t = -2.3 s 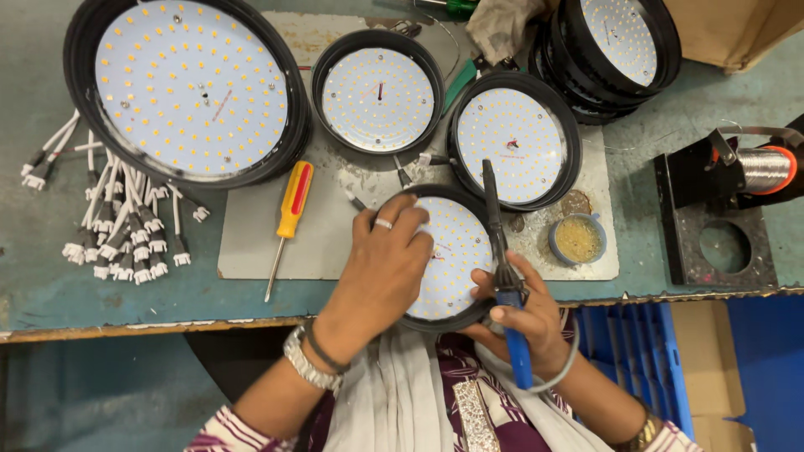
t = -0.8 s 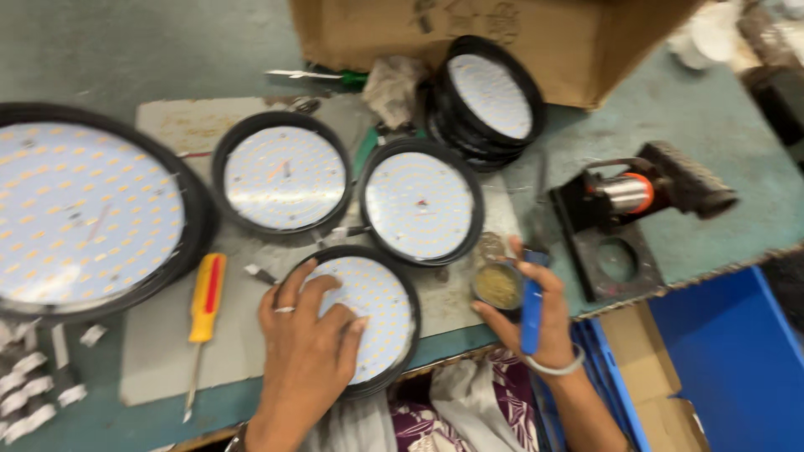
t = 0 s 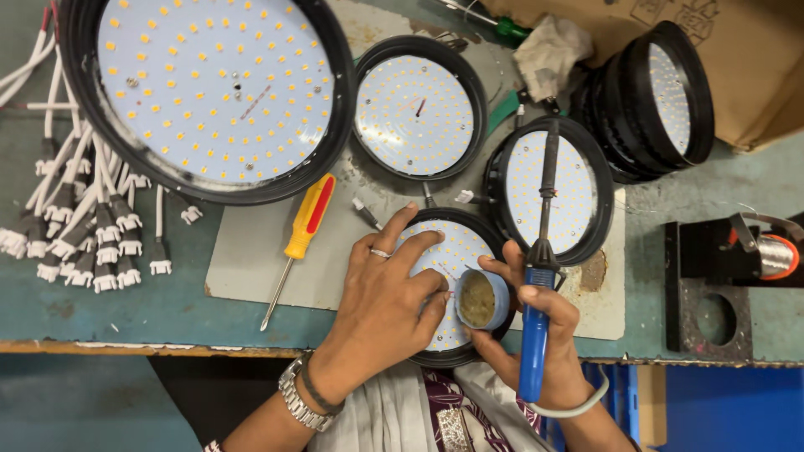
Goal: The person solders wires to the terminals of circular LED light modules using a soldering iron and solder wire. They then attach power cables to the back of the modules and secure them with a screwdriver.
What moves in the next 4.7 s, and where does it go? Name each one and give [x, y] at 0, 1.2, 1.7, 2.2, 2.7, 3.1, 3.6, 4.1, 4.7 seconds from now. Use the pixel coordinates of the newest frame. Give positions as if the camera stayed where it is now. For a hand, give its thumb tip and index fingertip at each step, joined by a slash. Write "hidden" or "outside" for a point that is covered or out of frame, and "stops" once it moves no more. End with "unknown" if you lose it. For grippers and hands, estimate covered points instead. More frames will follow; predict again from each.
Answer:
blue-handled soldering iron: [541, 266] [538, 257] [713, 322] [710, 323] [645, 362] [591, 356] [586, 355] stops
small blue flux tub: [481, 300] [475, 293] [599, 322] [616, 312] stops
small round black LED module: [443, 286] [445, 284] [455, 290] [463, 295] stops
left hand: [443, 296]/[437, 288] [442, 291]/[439, 281] [450, 294]/[438, 294] [453, 301]/[442, 301] stops
right hand: [468, 329]/[522, 294] [465, 322]/[520, 287] [567, 348]/[681, 340] [585, 332]/[683, 333] [668, 410]/[668, 378] [588, 353]/[588, 332] [580, 355]/[582, 335] [572, 347]/[572, 329] [580, 346]/[578, 327]

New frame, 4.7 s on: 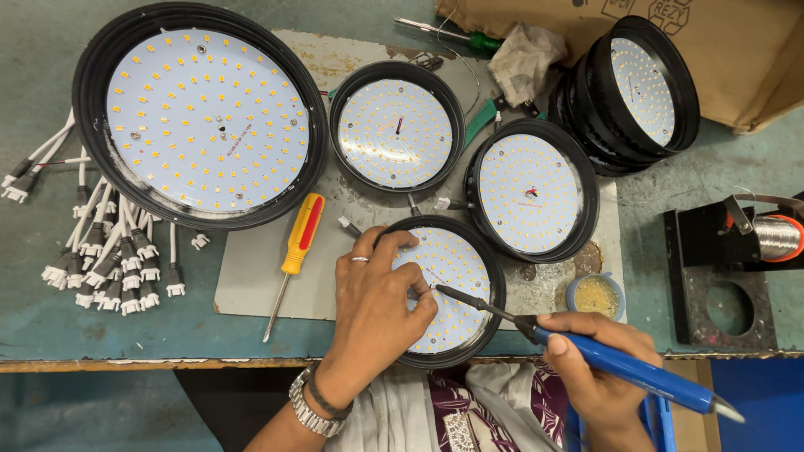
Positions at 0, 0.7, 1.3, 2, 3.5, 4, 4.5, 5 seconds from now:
blue-handled soldering iron: [559, 340] [573, 341] [604, 350] [601, 339] [652, 340] [651, 323] [480, 266] [465, 262]
small blue flux tub: [594, 298] [594, 298] [594, 298] [594, 298] [594, 298] [558, 339] [430, 311] [419, 306]
small round black LED module: [435, 290] [436, 292] [434, 299] [415, 327] [397, 322] [399, 315] [392, 306] [387, 302]
left hand: [426, 299]/[417, 299] [427, 302]/[417, 301] [423, 307]/[416, 300] [353, 332]/[349, 302] [399, 327]/[393, 324] [386, 327]/[391, 316] [383, 315]/[384, 309] [382, 309]/[380, 307]
right hand: [554, 332]/[553, 314] [573, 333]/[570, 315] [610, 345]/[605, 332] [642, 400]/[627, 343] [555, 351]/[626, 354] [522, 363]/[613, 342] [426, 341]/[457, 294] [420, 339]/[440, 296]

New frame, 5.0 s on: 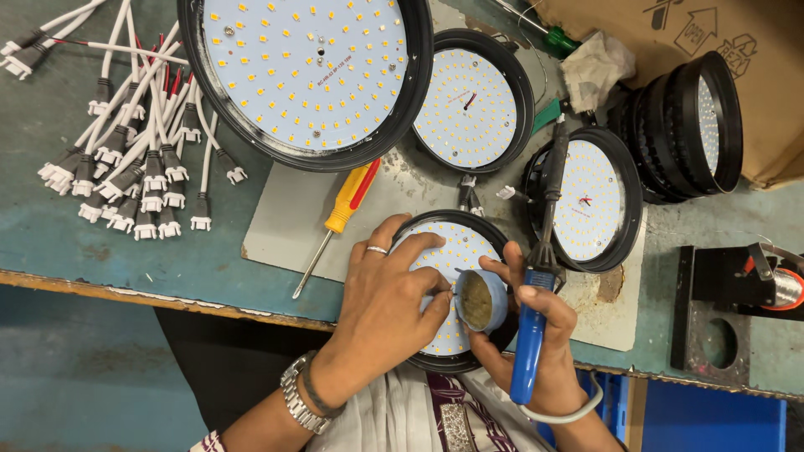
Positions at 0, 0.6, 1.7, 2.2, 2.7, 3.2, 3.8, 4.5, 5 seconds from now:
blue-handled soldering iron: [541, 267] [543, 266] [728, 384] [754, 322] [758, 318] [758, 316] [626, 374] [587, 362] [605, 367]
small blue flux tub: [480, 300] [482, 301] [640, 346] stops
small round black LED module: [448, 290] [448, 290] [444, 316] [440, 327] [439, 322] [443, 322] [460, 305] stops
left hand: [444, 296]/[439, 293] [445, 296]/[440, 291] [434, 319]/[435, 311] [433, 335]/[434, 327] [433, 333]/[432, 324] [435, 332]/[435, 324] [444, 309]/[441, 305] stops
right hand: [468, 331]/[521, 296] [470, 329]/[526, 294] [682, 383]/[733, 372] [756, 309]/[751, 301] [767, 306]/[757, 298] [772, 308]/[763, 302] [636, 375]/[629, 356] [583, 355]/[577, 336] [602, 362]/[596, 341]

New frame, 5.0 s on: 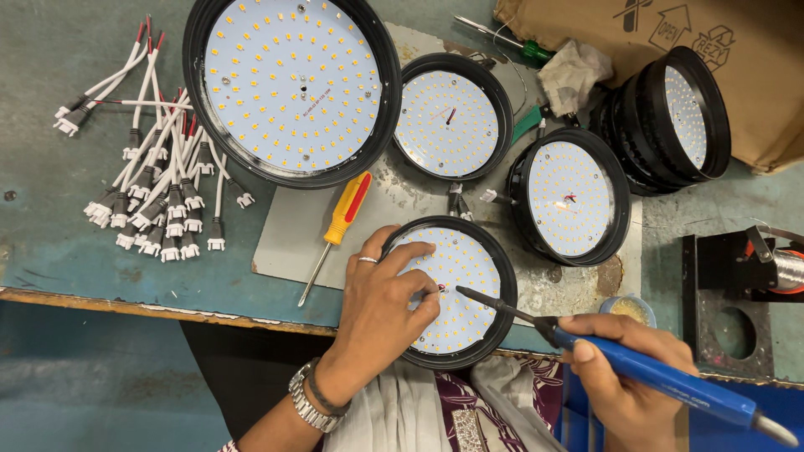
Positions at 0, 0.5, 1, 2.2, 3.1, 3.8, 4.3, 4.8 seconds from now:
blue-handled soldering iron: [584, 342] [569, 341] [579, 341] [610, 343] [597, 351] outside outside outside
small round black LED module: [445, 291] [446, 291] [445, 291] [446, 292] [449, 296] [406, 303] [430, 274] [592, 236]
left hand: [431, 297]/[426, 297] [432, 297]/[427, 295] [432, 295]/[427, 295] [434, 297]/[429, 295] [438, 302]/[433, 298] [401, 309]/[399, 293] [399, 205]/[392, 183] [563, 194]/[552, 163]
right hand: [580, 337]/[576, 318] [561, 334]/[557, 315] [575, 336]/[570, 317] [614, 338]/[607, 326] [586, 339]/[581, 323] outside outside [631, 268]/[635, 239]

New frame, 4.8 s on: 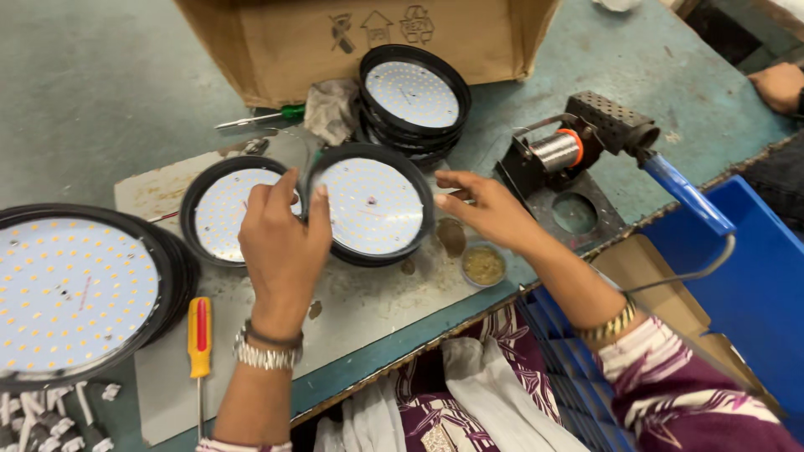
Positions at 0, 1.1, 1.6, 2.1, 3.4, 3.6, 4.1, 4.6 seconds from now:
small round black LED module: [371, 203] [752, 22] hidden hidden hidden hidden hidden hidden
small round black LED module: [373, 220] [739, 46] hidden hidden hidden hidden hidden hidden
small round black LED module: [239, 211] [239, 211] [272, 189] [328, 262] [312, 294] [300, 293] [309, 296] [340, 301]
left hand: [317, 191]/[296, 175] [340, 255]/[316, 211] [325, 234]/[302, 210] [372, 313]/[358, 292] [319, 332]/[301, 306] [306, 337]/[286, 314] [306, 320]/[289, 303] [333, 298]/[324, 300]
right hand: [438, 201]/[437, 176] [677, 86]/[637, 79] [454, 307]/[446, 303] [435, 322]/[432, 315] [369, 257]/[321, 239] [348, 241]/[308, 236] [378, 284]/[357, 236] [387, 263]/[364, 225]

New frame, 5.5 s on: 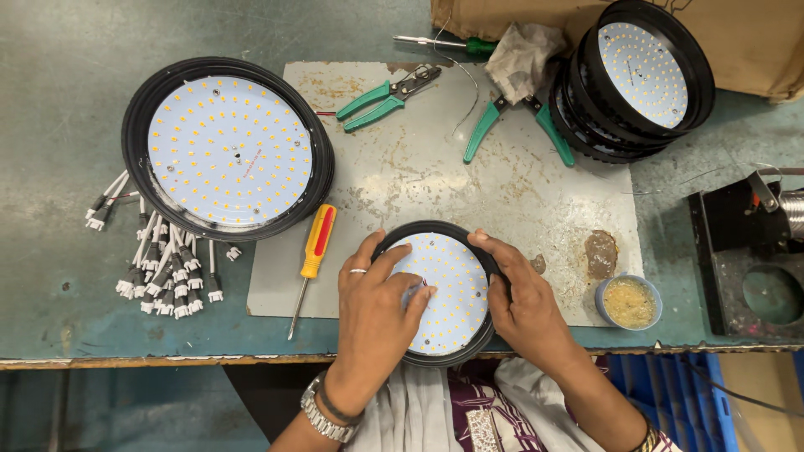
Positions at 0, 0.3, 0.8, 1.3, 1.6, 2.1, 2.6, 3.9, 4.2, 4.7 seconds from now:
small blue flux tub: [628, 303] [628, 303] [628, 303] [628, 303] [628, 303] [628, 303] [628, 303] [561, 310] [558, 310] [464, 304]
small round black LED module: [431, 293] [431, 294] [438, 297] [432, 299] [429, 299] [427, 300] [410, 307] [409, 310] [411, 309] [423, 297]
left hand: [431, 292]/[419, 285] [431, 294]/[421, 299] [436, 300]/[438, 296] [436, 304]/[429, 299] [429, 301]/[425, 300] [429, 306]/[425, 303] [409, 313]/[405, 306] [406, 319]/[404, 314] [409, 317]/[405, 313] [413, 307]/[410, 303]
right hand: [497, 278]/[481, 237] [494, 278]/[480, 241] [500, 282]/[467, 251] [457, 305]/[446, 293] [457, 302]/[441, 291] [471, 303]/[457, 286] [591, 344]/[672, 291] [539, 346]/[620, 275] [542, 337]/[633, 278] [462, 336]/[481, 262]

